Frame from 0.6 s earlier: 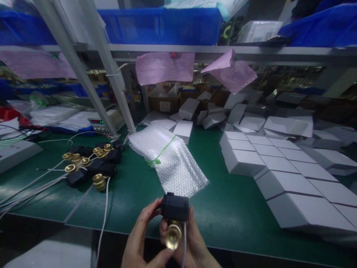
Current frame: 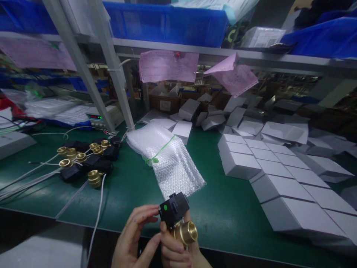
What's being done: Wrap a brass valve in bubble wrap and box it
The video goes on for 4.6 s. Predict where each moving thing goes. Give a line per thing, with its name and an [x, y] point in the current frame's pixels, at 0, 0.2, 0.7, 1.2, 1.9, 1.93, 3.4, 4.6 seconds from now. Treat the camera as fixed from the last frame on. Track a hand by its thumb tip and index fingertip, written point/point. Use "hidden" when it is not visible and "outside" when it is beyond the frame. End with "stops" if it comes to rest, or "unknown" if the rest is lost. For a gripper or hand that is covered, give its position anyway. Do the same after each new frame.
brass valve with black actuator and cable: [178, 219] [176, 221] [168, 223] [161, 219] [159, 222] [159, 221] [161, 219] [157, 221]
left hand: [155, 228]/[157, 215] [154, 225]/[155, 213] [150, 225]/[150, 203] [152, 212]/[151, 201] [152, 210]/[164, 206] [152, 210]/[165, 206] [161, 205]/[158, 206] [151, 202]/[155, 203]
right hand: [185, 206]/[163, 233] [185, 203]/[177, 251] [177, 202]/[160, 220] [157, 239]/[164, 209] [159, 245]/[171, 205] [160, 242]/[171, 204] [179, 204]/[181, 219] [171, 204]/[173, 215]

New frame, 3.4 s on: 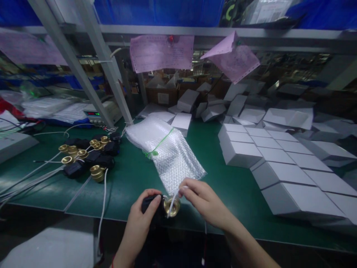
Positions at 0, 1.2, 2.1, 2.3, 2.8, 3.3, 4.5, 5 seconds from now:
brass valve with black actuator and cable: [161, 208] [159, 210] [165, 204] [166, 204] [163, 205] [174, 219] [214, 200] [205, 193]
bubble wrap bag: [178, 166] [178, 166] [178, 166] [178, 166] [178, 166] [178, 166] [194, 196] [195, 191]
left hand: [161, 195]/[158, 196] [152, 193]/[156, 194] [158, 195]/[157, 193] [159, 195]/[157, 192] [166, 197]/[162, 196] [173, 201]/[174, 204] [195, 194]/[191, 197] [215, 216]/[220, 221]
right hand: [178, 193]/[181, 207] [171, 194]/[173, 204] [173, 204]/[174, 214] [175, 205]/[176, 217] [174, 206]/[170, 216] [181, 211]/[184, 211] [224, 208]/[223, 208] [214, 202]/[209, 202]

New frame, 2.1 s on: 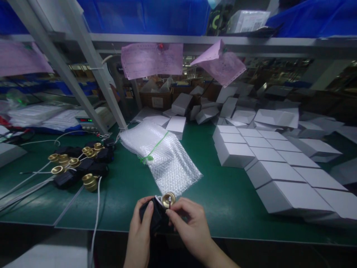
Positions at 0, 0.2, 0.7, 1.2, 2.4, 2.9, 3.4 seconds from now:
brass valve with black actuator and cable: [160, 211] [161, 211] [159, 212] [170, 226] [209, 203] [200, 197] [183, 193]
bubble wrap bag: [175, 169] [175, 169] [175, 169] [175, 169] [192, 199] [194, 195] [203, 211]
left hand: [153, 202]/[152, 199] [153, 202]/[153, 199] [161, 204]/[158, 203] [168, 208]/[170, 210] [191, 199]/[188, 202] [210, 220]/[217, 224] [195, 238]/[204, 231]
right hand: [169, 211]/[169, 221] [171, 211]/[172, 224] [169, 213]/[166, 224] [176, 217]/[181, 217] [219, 211]/[218, 210] [209, 205]/[205, 206] [192, 198]/[188, 196]

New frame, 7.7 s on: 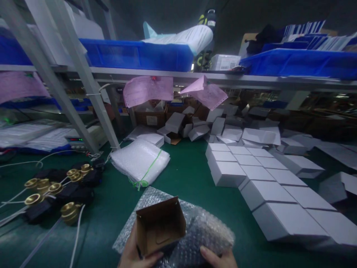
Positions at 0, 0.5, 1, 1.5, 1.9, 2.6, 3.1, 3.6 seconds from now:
brass valve with black actuator and cable: hidden [164, 236] [156, 229] [163, 232] [164, 233] hidden hidden hidden
bubble wrap bag: hidden [165, 233] [157, 227] [164, 231] [164, 232] hidden hidden hidden
small white cardboard box: hidden [165, 224] [168, 225] [170, 226] [167, 227] [167, 230] [166, 241] [165, 239]

